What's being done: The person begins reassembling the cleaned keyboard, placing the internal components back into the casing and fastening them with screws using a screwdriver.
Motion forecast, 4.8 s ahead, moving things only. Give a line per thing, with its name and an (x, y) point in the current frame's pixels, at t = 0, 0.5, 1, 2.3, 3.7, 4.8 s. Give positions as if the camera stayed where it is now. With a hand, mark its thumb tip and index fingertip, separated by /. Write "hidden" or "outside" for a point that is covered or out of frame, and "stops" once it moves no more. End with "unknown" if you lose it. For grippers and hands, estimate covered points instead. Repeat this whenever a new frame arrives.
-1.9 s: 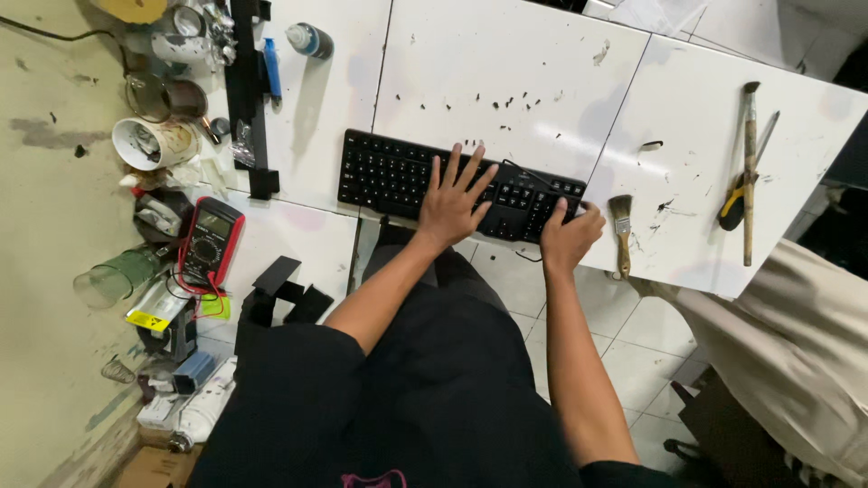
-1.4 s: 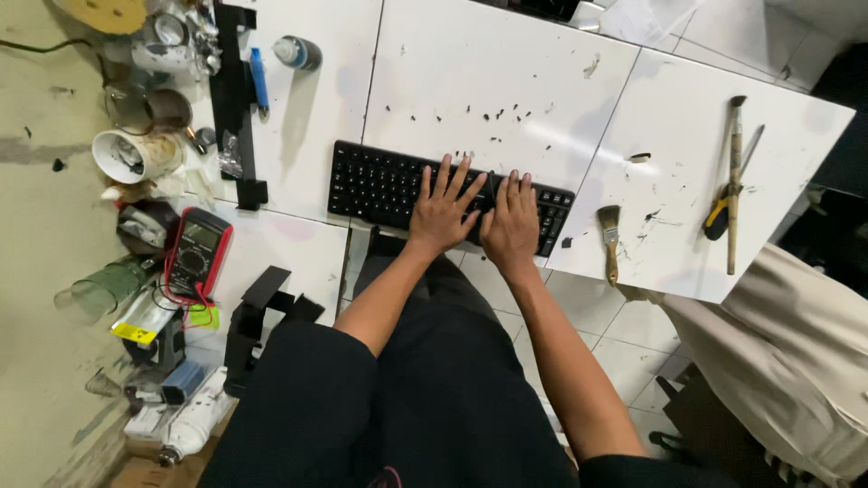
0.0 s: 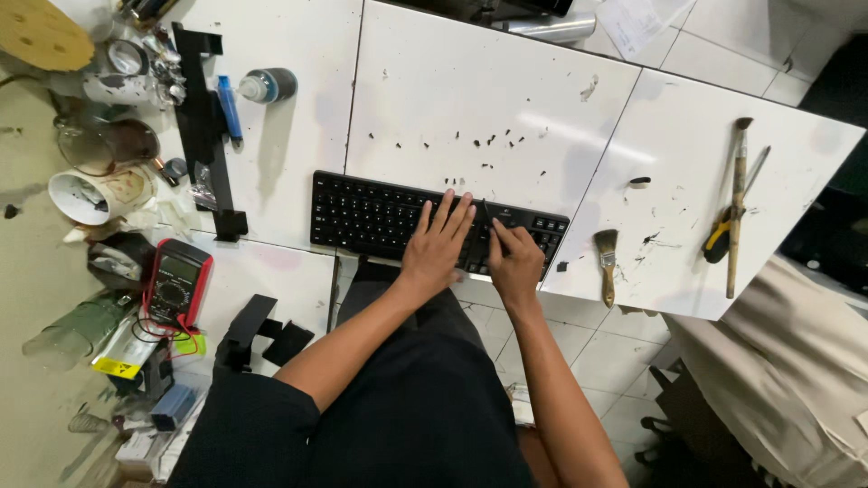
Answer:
black keyboard: (438, 225) (438, 227) (437, 227) (443, 212) (422, 216) (459, 308)
left hand: (452, 278)/(475, 207) (443, 247)/(474, 205) (444, 259)/(475, 206) (318, 201)/(322, 193) (286, 210)/(287, 203) (204, 329)/(237, 343)
right hand: (493, 231)/(492, 221) (484, 232)/(482, 225) (531, 285)/(534, 284) (549, 263)/(546, 260) (566, 255)/(548, 249) (606, 320)/(617, 293)

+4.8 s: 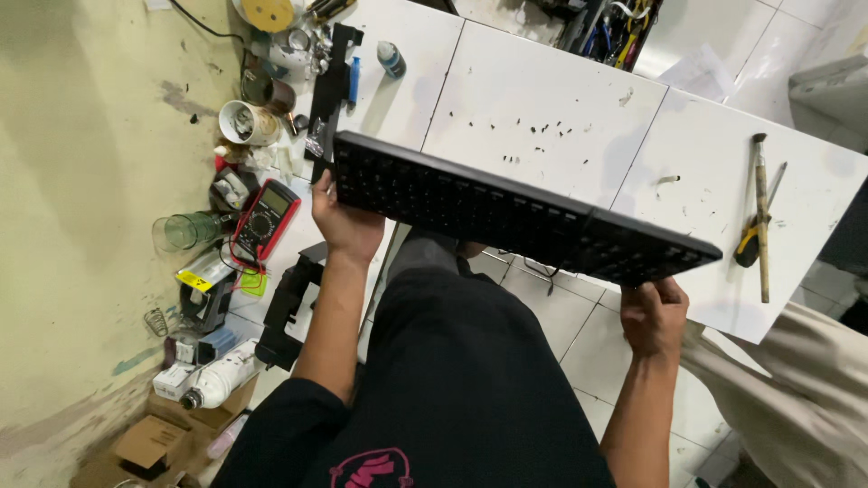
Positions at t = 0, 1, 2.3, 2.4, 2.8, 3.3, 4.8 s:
black keyboard: (509, 217) (480, 241) (512, 153) (517, 175) (544, 206) (499, 229) (509, 198)
left hand: (324, 164)/(347, 171) (317, 181)/(352, 174) (564, 197)/(555, 146) (601, 223)/(618, 195) (438, 215)/(424, 219) (404, 213)/(400, 209) (477, 191)/(480, 155)
right hand: (638, 282)/(648, 258) (600, 308)/(608, 300) (458, 215)/(510, 163) (489, 218)/(526, 185) (555, 244)/(566, 232) (524, 254)/(526, 250) (541, 230)/(577, 202)

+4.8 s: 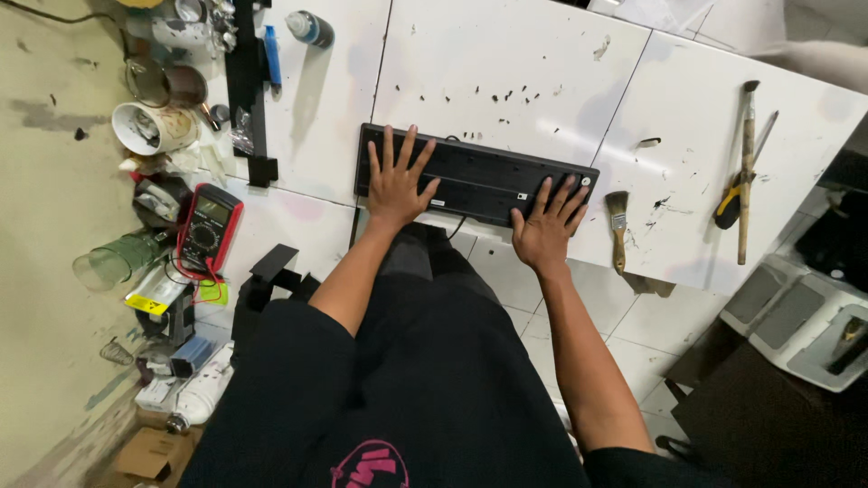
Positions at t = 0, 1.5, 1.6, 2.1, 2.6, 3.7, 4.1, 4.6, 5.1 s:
yellow and black screwdriver: (738, 190) (738, 190) (738, 190) (738, 190) (717, 176) (708, 180) (709, 199) (526, 220) (500, 219)
small black screw: (397, 88) (397, 88) (397, 88) (397, 88) (397, 88) hidden hidden hidden (454, 248)
left hand: (438, 177)/(436, 138) (531, 227)/(551, 205) (531, 227)/(550, 204) (548, 232)/(560, 211) (545, 239)/(553, 223) (401, 82)/(395, 96) (391, 84)/(393, 93) (485, 236)/(504, 180) (458, 254)/(456, 211)
right hand: (513, 211)/(549, 178) (610, 248)/(624, 232) (613, 248)/(625, 233) (684, 232)/(698, 224) (711, 176)/(731, 170) (682, 173)/(716, 182) (686, 193)/(702, 209) (489, 232)/(496, 228) (463, 245)/(469, 240)

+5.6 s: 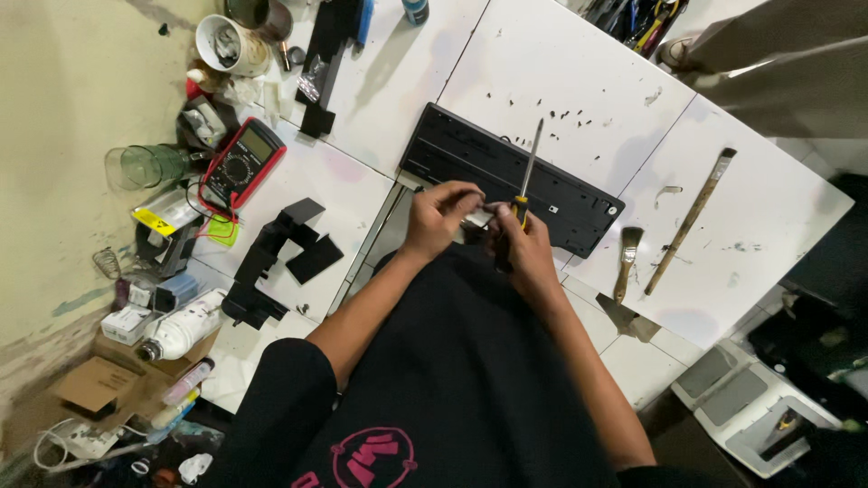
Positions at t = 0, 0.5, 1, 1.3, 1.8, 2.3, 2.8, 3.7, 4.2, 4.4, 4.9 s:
yellow and black screwdriver: (521, 203) (505, 240) (534, 232) (505, 192) (482, 184) (487, 171) (541, 225) (549, 233) (550, 228) (551, 229) (561, 240)
small black screw: (481, 203) (466, 177) (436, 162) (476, 198) (461, 204) (457, 178) (435, 120) hidden hidden hidden hidden
left hand: (479, 195)/(481, 189) (460, 171)/(466, 168) (439, 159)/(432, 152) (476, 202)/(481, 157) (459, 207)/(465, 162) (456, 178)/(454, 171) (437, 121)/(434, 116) (421, 117)/(420, 113) (424, 122)/(419, 115) (433, 125)/(420, 117) (489, 97)/(477, 87)
right hand: (499, 205)/(487, 209) (501, 249)/(501, 214) (530, 237)/(524, 228) (475, 197)/(482, 201) (456, 202)/(462, 202) (462, 175)/(462, 183) (521, 223)/(522, 234) (529, 229)/(522, 238) (530, 226)/(532, 237) (531, 227)/(531, 237) (540, 239)/(542, 249)

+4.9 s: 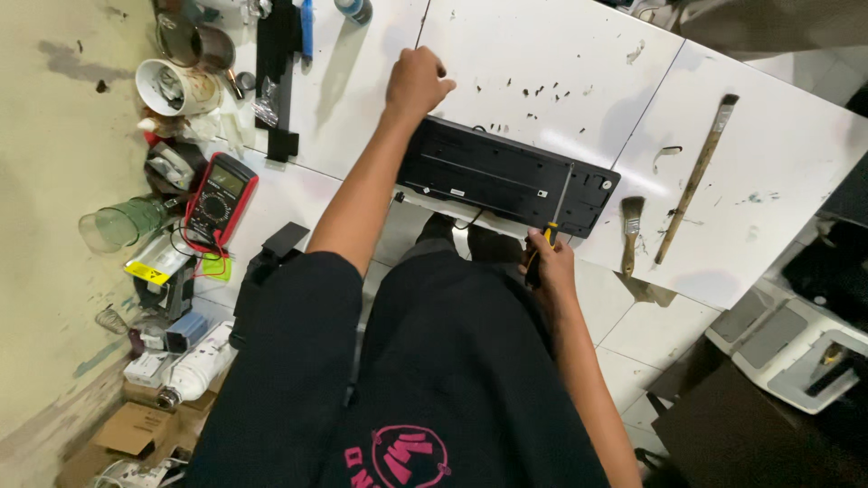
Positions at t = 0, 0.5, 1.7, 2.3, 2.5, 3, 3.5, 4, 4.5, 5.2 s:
yellow and black screwdriver: (552, 228) (569, 230) (559, 221) (565, 226) (566, 230) (571, 230) (522, 203) (511, 191) (552, 206) (474, 140)
small black screw: (479, 88) (479, 88) (479, 88) (479, 88) (481, 107) (486, 157) (492, 212) (483, 202) (466, 148) (459, 150)
left hand: (456, 84)/(441, 74) (439, 69)/(446, 56) (425, 134)/(415, 109) (444, 100)/(435, 91) (467, 82)/(480, 78) (466, 90)/(464, 97) (491, 217)/(492, 210) (482, 206)/(481, 200) (465, 148)/(461, 147) (453, 154)/(455, 148)
right hand: (530, 230)/(534, 240) (547, 231)/(551, 237) (532, 221)/(535, 232) (540, 226)/(546, 234) (542, 230)/(547, 238) (550, 228)/(555, 240) (493, 211)/(497, 211) (481, 204)/(487, 203) (524, 211)/(526, 207) (457, 155)/(465, 157)

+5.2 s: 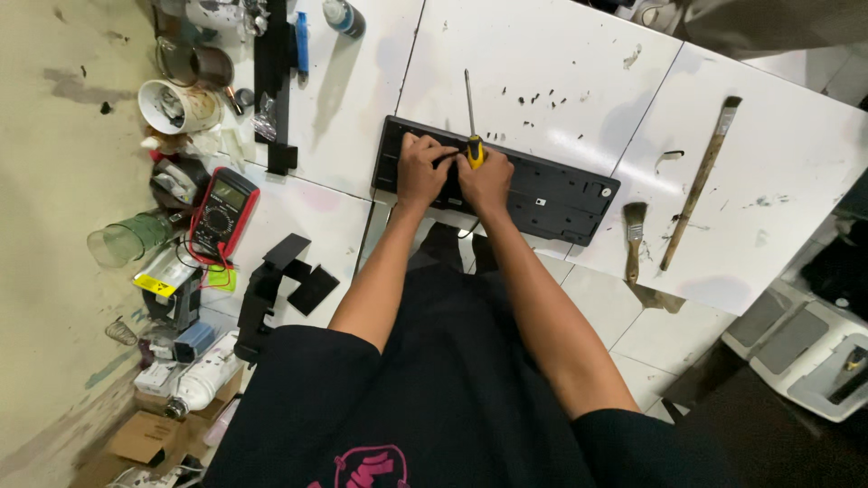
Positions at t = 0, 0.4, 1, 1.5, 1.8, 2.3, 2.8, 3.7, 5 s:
yellow and black screwdriver: (475, 142) (478, 139) (475, 141) (478, 138) (479, 137) (489, 139) (562, 195) (615, 234) (610, 235)
left hand: (454, 157)/(456, 152) (455, 153)/(455, 152) (455, 154)/(455, 150) (449, 153)/(449, 148) (450, 154)/(449, 149) (447, 152)/(449, 144) (448, 178)/(459, 148) (507, 90)/(497, 89) (526, 157)/(524, 159)
right hand: (457, 158)/(466, 160) (462, 153)/(470, 154) (462, 153)/(467, 152) (464, 152)/(470, 153) (462, 151)/(470, 152) (466, 150)/(479, 152) (538, 199)/(542, 199) (605, 253)/(617, 236) (599, 254)/(616, 237)

